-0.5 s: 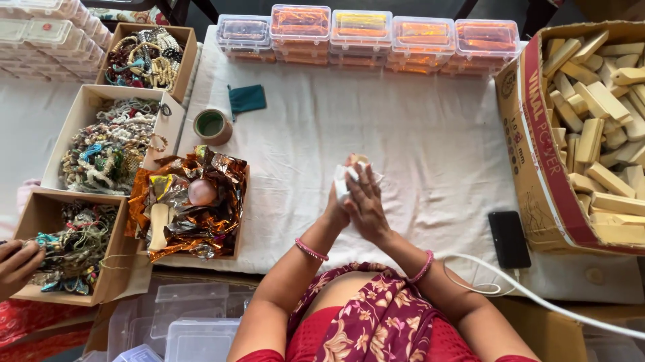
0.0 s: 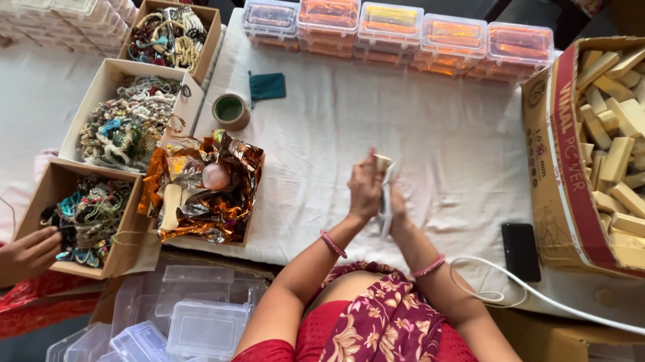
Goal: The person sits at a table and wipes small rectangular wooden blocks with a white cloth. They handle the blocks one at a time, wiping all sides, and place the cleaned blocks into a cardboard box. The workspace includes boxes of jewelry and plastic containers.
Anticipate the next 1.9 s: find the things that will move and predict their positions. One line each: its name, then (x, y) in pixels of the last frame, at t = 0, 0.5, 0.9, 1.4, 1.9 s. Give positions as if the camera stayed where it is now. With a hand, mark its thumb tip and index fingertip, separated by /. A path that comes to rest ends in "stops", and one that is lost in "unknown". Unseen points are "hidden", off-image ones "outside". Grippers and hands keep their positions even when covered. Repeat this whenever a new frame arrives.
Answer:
pale rectangular wooden block: (383, 167) (372, 187) (368, 190) (381, 188) (370, 188)
white wiping cloth: (387, 201) (388, 176) (384, 181) (378, 190) (390, 178)
left hand: (384, 173)/(377, 150) (369, 198)/(363, 181) (363, 203)/(357, 186) (360, 201)/(356, 169) (364, 200)/(353, 165)
right hand: (389, 176)/(370, 174) (386, 191)/(383, 174) (374, 192)/(382, 174) (364, 198)/(358, 188) (366, 190)/(373, 173)

